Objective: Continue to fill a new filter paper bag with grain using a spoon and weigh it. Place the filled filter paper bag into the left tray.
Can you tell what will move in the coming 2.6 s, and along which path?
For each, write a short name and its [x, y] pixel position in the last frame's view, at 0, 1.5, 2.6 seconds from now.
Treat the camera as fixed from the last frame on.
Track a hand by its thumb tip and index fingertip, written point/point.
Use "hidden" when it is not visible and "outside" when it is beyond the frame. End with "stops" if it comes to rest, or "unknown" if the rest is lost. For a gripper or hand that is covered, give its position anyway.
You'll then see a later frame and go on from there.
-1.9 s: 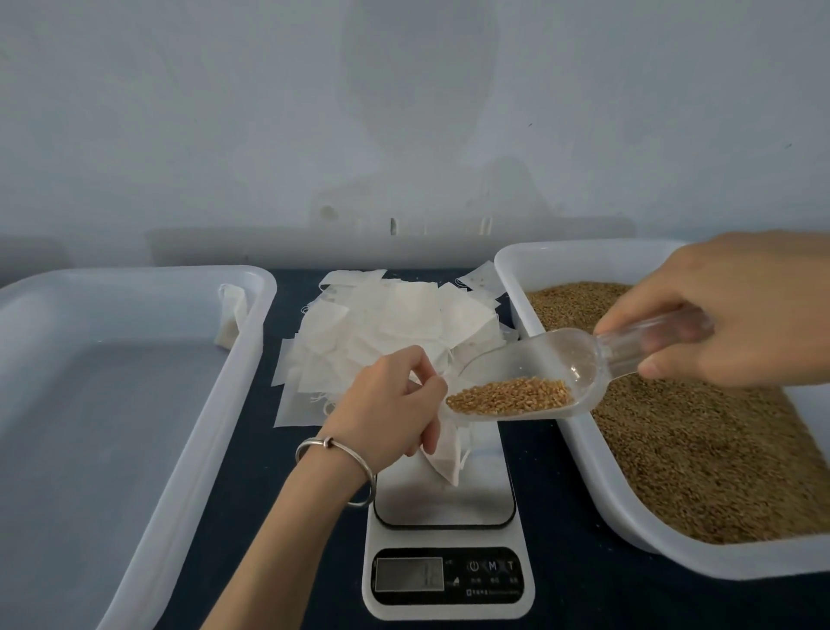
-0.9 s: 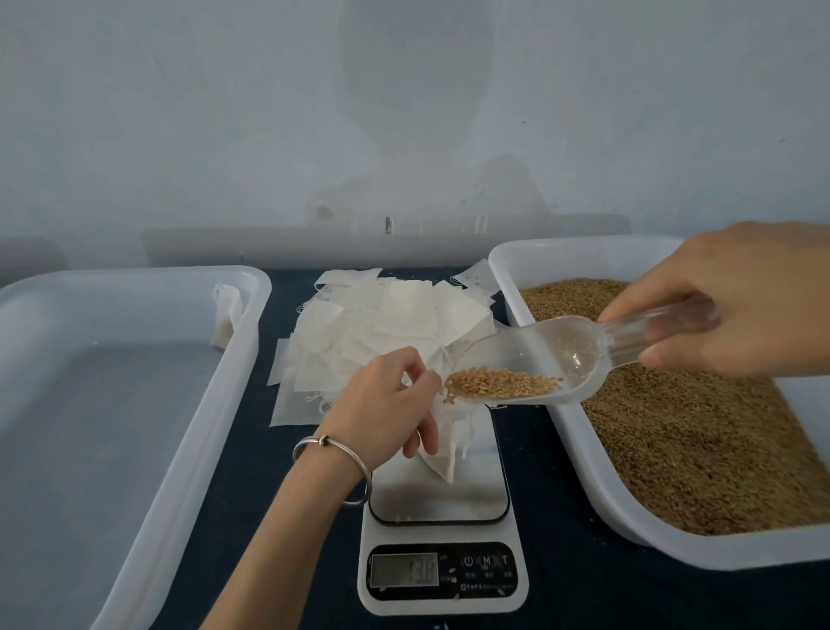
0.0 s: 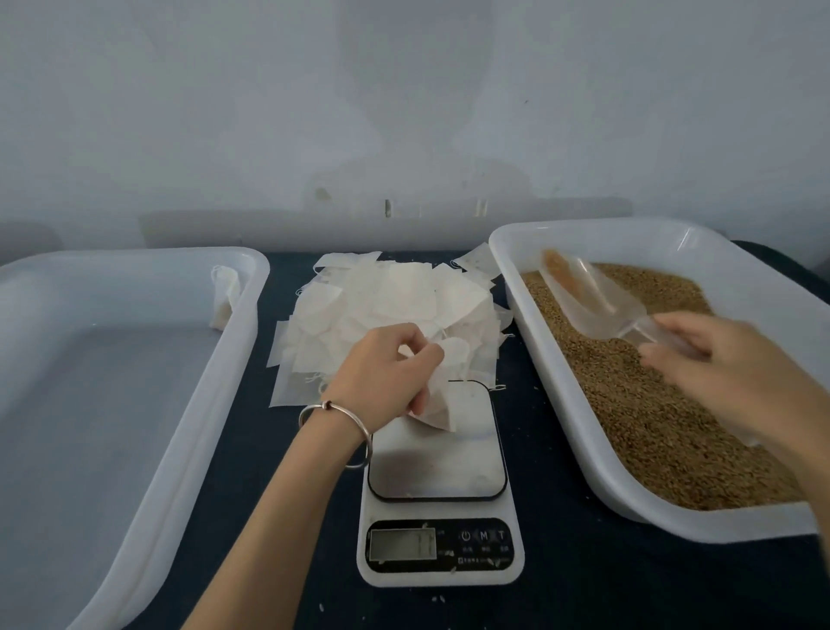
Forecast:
clear plastic scoop: [620, 318] [617, 357] [611, 366]
white filter paper bag: [438, 390] [435, 384] [149, 281]
left hand: [430, 351]/[424, 367] [336, 317]/[349, 324] [120, 281]/[125, 280]
right hand: [631, 355]/[619, 327] [629, 379]/[631, 367] [615, 374]/[631, 350]

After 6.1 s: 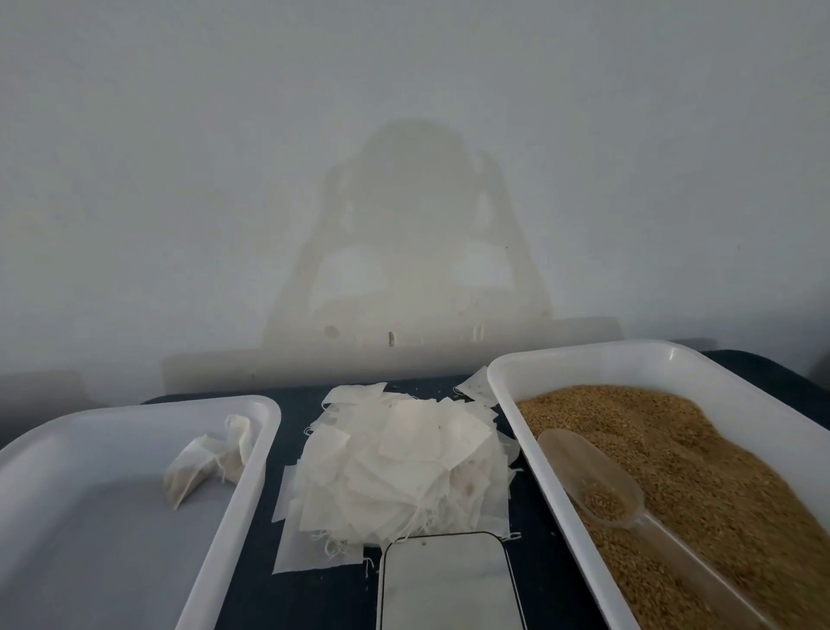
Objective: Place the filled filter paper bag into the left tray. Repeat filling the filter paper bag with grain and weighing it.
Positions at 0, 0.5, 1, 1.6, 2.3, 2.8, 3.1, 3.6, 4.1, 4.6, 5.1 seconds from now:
white filter paper bag: hidden hidden [418, 415] [412, 412] [414, 418] [415, 390] [456, 387] [487, 427] [514, 448] [515, 493] [505, 509]

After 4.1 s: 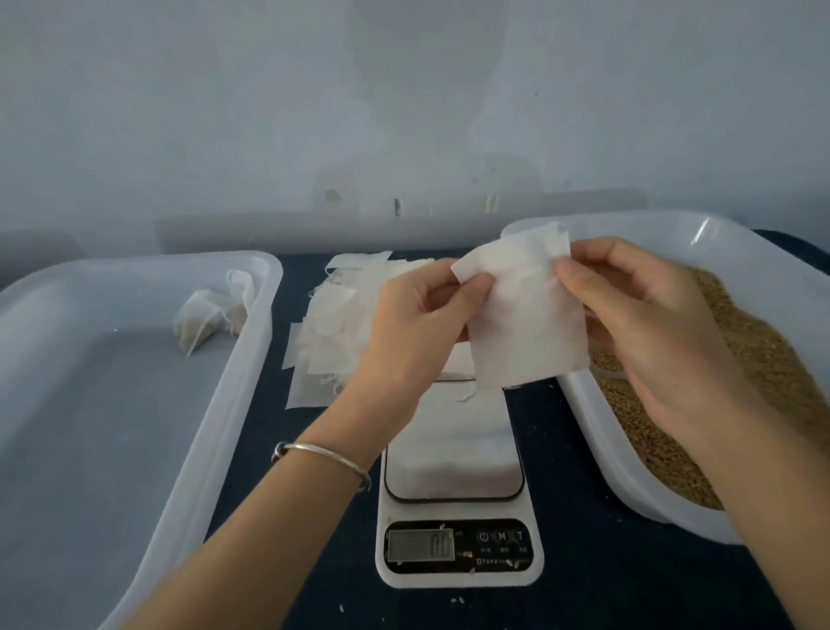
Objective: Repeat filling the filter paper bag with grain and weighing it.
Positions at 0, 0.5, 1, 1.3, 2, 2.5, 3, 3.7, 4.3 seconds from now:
clear plastic scoop: [610, 369] [610, 369] [610, 369] [610, 369] [610, 369] [610, 369] [610, 369] [626, 359] [701, 402]
white filter paper bag: [523, 309] [519, 350] [508, 363] [521, 393] [472, 419] [467, 409] [483, 435] [498, 390] [503, 354]
left hand: [482, 281]/[501, 281] [486, 289]/[498, 317] [495, 292]/[481, 332] [477, 345]/[502, 334] [523, 422]/[489, 345] [497, 457]/[505, 334] [508, 470]/[523, 399] [554, 395]/[559, 346] [546, 356]/[564, 316]
right hand: [556, 265]/[546, 260] [541, 287]/[534, 284] [526, 326]/[521, 312] [557, 350]/[539, 352] [467, 378]/[465, 369] [503, 442]/[532, 447] [484, 466]/[520, 492] [619, 392]/[636, 391] [693, 409]/[715, 414]

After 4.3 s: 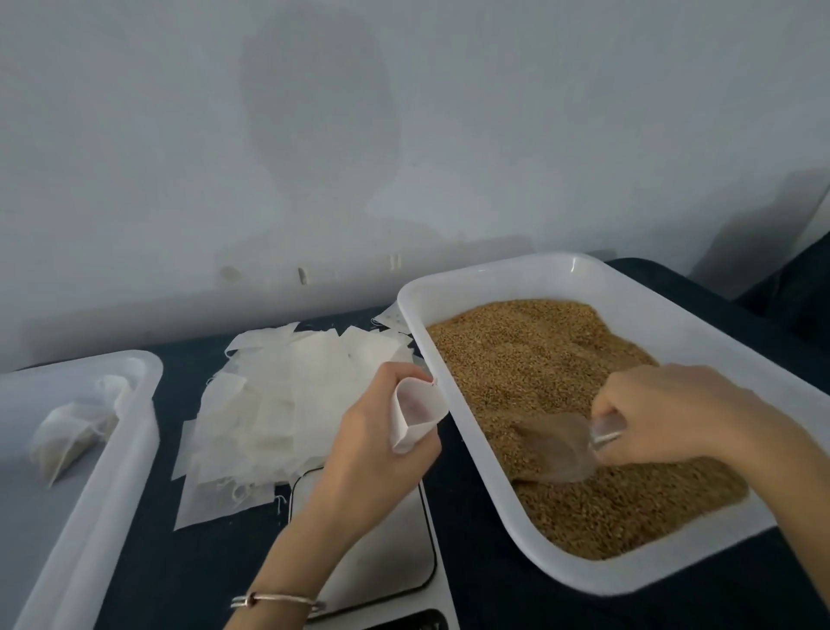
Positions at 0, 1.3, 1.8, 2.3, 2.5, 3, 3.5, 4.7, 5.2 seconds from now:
clear plastic scoop: [584, 442] [552, 390] [538, 386] [523, 394] [523, 392] [515, 393] [484, 373] [498, 390] [499, 387]
white filter paper bag: [415, 416] [407, 424] [419, 436] [418, 444] [410, 444] [396, 444] [313, 476] [318, 492] [304, 501]
left hand: [434, 425]/[437, 388] [424, 434]/[416, 392] [440, 447]/[438, 408] [442, 455]/[438, 415] [438, 449]/[433, 415] [427, 441]/[413, 412] [349, 468]/[324, 447] [374, 488]/[303, 409] [349, 516]/[303, 437]
right hand: [580, 449]/[599, 449] [593, 409]/[542, 400] [557, 407]/[530, 395] [543, 405]/[518, 389] [544, 413]/[534, 405] [534, 408]/[517, 394] [481, 390]/[480, 395] [491, 403]/[492, 410] [490, 404]/[493, 413]

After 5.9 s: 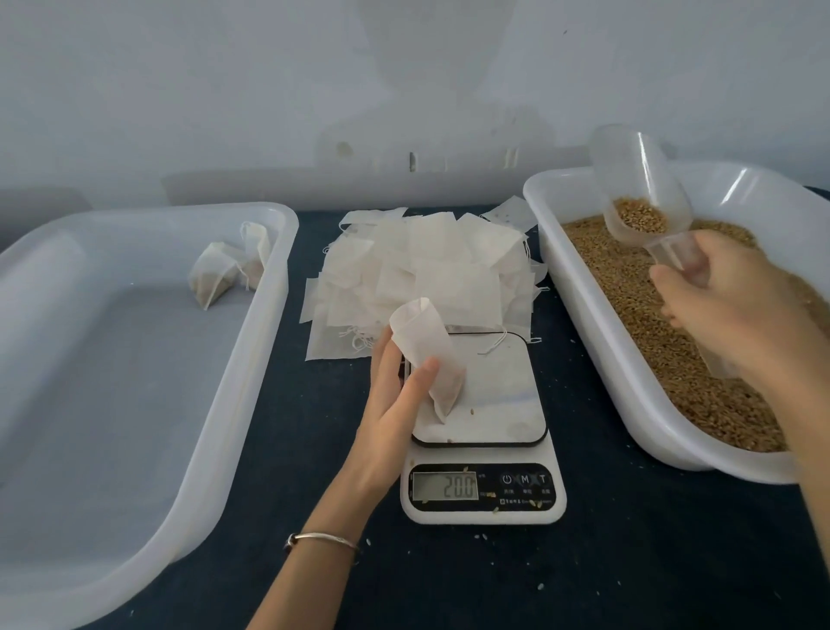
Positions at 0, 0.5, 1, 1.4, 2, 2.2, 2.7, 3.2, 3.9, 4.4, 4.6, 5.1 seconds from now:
clear plastic scoop: [664, 231] [661, 251] [633, 287] [639, 275] [632, 268] [632, 275] [704, 284] [702, 293] [696, 304] [684, 320] [673, 333] [673, 333]
white filter paper bag: [429, 353] [435, 345] [471, 336] [477, 340] [478, 341] [476, 344] [445, 339] [462, 335] [420, 363] [420, 363] [427, 366] [204, 225]
left hand: [436, 362]/[437, 320] [462, 356]/[441, 316] [501, 349]/[485, 283] [510, 347]/[486, 286] [522, 347]/[487, 277] [522, 348]/[485, 279] [477, 324]/[453, 281] [504, 329]/[480, 285] [339, 297]/[353, 268] [326, 308]/[333, 312] [399, 323]/[382, 333] [183, 180]/[185, 196]
right hand: [650, 264]/[644, 260] [645, 280]/[645, 276] [707, 290]/[610, 261] [689, 264]/[625, 243] [676, 258]/[614, 233] [684, 273]/[627, 255] [731, 337]/[689, 305] [698, 325]/[695, 314] [686, 334]/[688, 320] [669, 329]/[672, 309] [698, 301]/[708, 247] [516, 356]/[497, 308]

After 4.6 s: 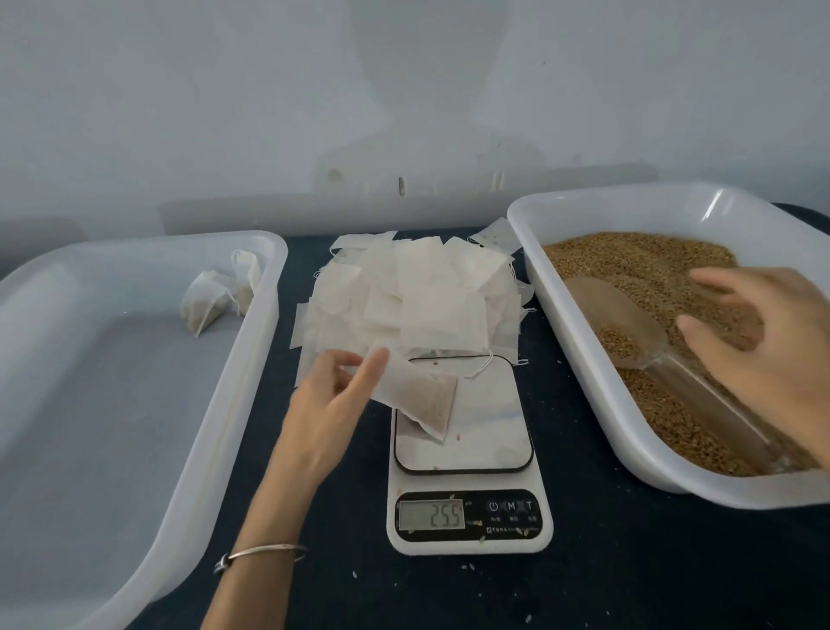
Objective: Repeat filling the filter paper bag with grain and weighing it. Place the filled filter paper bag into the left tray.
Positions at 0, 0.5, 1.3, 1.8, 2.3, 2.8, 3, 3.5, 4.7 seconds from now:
white filter paper bag: [412, 392] [188, 265] [192, 305] stops
white filter paper bag: [444, 320] [444, 320] [444, 320] [444, 320] [444, 320] [449, 315] [446, 310] [456, 295] [456, 289]
pile of empty filter paper bags: [411, 301] [411, 301] [411, 301] [411, 301] [411, 301] [419, 285] [416, 278] [415, 260] [415, 260]
left hand: [383, 351]/[368, 359] [168, 220]/[170, 235] [325, 311]/[336, 290] [214, 397]/[235, 352] [247, 401]/[255, 348] [414, 343]/[400, 322] [418, 338]/[405, 311] [373, 347]/[369, 327] [426, 283]/[412, 300]
right hand: [674, 324]/[682, 271] [493, 385]/[474, 337] [494, 430]/[521, 371] [516, 374]/[516, 324] [528, 363]/[534, 317] [468, 328]/[477, 301] [455, 318]/[461, 300] [496, 324]/[503, 295] [506, 338]/[507, 301]

